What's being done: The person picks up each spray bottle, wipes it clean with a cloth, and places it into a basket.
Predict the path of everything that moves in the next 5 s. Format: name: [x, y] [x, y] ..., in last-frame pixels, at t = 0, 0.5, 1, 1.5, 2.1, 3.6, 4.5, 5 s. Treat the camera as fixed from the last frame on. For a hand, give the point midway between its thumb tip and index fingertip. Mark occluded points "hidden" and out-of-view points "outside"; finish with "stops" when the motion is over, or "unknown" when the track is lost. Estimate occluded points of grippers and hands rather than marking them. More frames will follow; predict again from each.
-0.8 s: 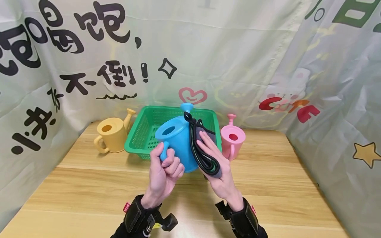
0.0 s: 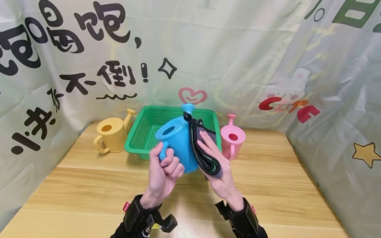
blue watering can: [179, 143] [180, 144] [179, 146] [174, 134] hidden [179, 147] [173, 142] [190, 145]
folded gray cloth: [204, 145] [206, 146] [204, 147] [201, 150] [206, 147] [206, 148] [201, 151] [219, 149]
right hand: [202, 154] [204, 152] [202, 157] [200, 169] [207, 153] [202, 165] [200, 168] [220, 147]

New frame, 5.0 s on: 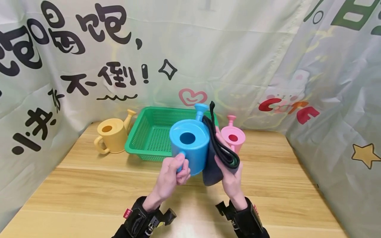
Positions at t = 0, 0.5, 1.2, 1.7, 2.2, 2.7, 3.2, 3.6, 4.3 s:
blue watering can: [190, 145] [189, 147] [190, 148] [189, 149] [189, 152] [194, 152] [189, 156] [189, 164] [185, 158]
folded gray cloth: [219, 149] [223, 151] [225, 151] [218, 147] [209, 145] [213, 114] [188, 134] [193, 140] [189, 135]
left hand: [183, 168] [193, 180] [196, 182] [196, 181] [194, 181] [196, 182] [193, 179] [192, 180] [189, 179]
right hand: [220, 148] [228, 145] [227, 144] [215, 144] [210, 142] [215, 99] [191, 139] [198, 152] [197, 146]

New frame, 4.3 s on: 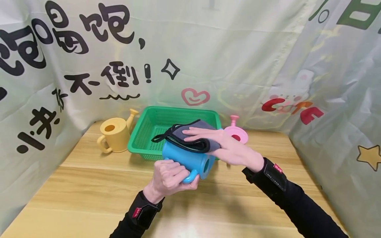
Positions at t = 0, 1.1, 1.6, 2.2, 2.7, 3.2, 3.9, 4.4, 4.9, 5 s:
blue watering can: [188, 158] [188, 164] [185, 169] [186, 162] [185, 156] [184, 166] [181, 165] [182, 161] stops
left hand: [192, 179] [188, 176] [189, 175] [188, 175] [188, 176] [186, 173] [183, 171] [183, 172] [185, 175] [186, 175]
right hand: [200, 146] [198, 153] [196, 158] [188, 147] [188, 143] [192, 153] [195, 155] [191, 150] [188, 147] [188, 148]

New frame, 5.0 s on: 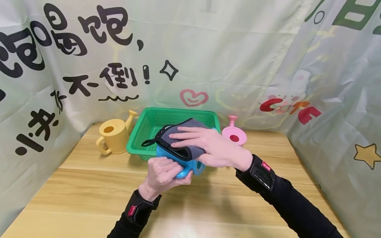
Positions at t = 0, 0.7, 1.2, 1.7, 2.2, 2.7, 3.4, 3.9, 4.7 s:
blue watering can: [182, 161] [183, 161] [181, 162] [182, 160] [182, 158] [182, 156] [182, 155] [180, 149] [177, 143]
folded gray cloth: [183, 139] [183, 139] [184, 139] [184, 138] [185, 137] [185, 137] [188, 135] [210, 136] [246, 131]
right hand: [186, 148] [186, 148] [185, 149] [186, 148] [186, 144] [187, 144] [188, 142] [212, 127] [272, 127]

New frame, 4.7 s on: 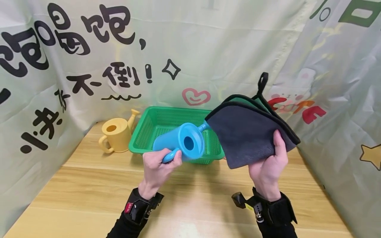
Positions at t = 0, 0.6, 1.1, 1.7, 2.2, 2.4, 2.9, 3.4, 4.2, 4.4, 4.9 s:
blue watering can: [179, 142] [173, 140] [168, 137] [159, 130] [155, 124] [156, 128] [161, 134] stops
folded gray cloth: [249, 131] [253, 137] [250, 140] [251, 141] [252, 141] [253, 141] [254, 141] stops
left hand: [176, 160] [167, 154] [156, 149] [142, 141] [146, 129] [150, 131] [155, 142] [155, 143] [140, 136] [134, 135] [109, 134]
right hand: [276, 126] [280, 133] [276, 137] [277, 137] [279, 137] [280, 137] [281, 136] [281, 137] [284, 137] stops

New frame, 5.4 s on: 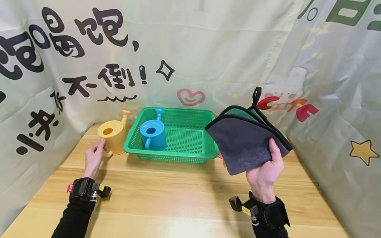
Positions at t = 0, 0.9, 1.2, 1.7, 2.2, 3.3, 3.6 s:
folded gray cloth: [246, 139] [246, 140] [246, 140] [247, 140] [246, 140] [223, 142] [217, 139]
yellow watering can: [113, 137] [109, 142] [103, 140] [102, 135] [133, 133] [188, 147] [191, 148]
left hand: [107, 143] [93, 150] [87, 150] [86, 148] [110, 146] [165, 156] [171, 157]
right hand: [272, 134] [273, 135] [273, 134] [273, 134] [272, 135] [229, 136] [218, 143]

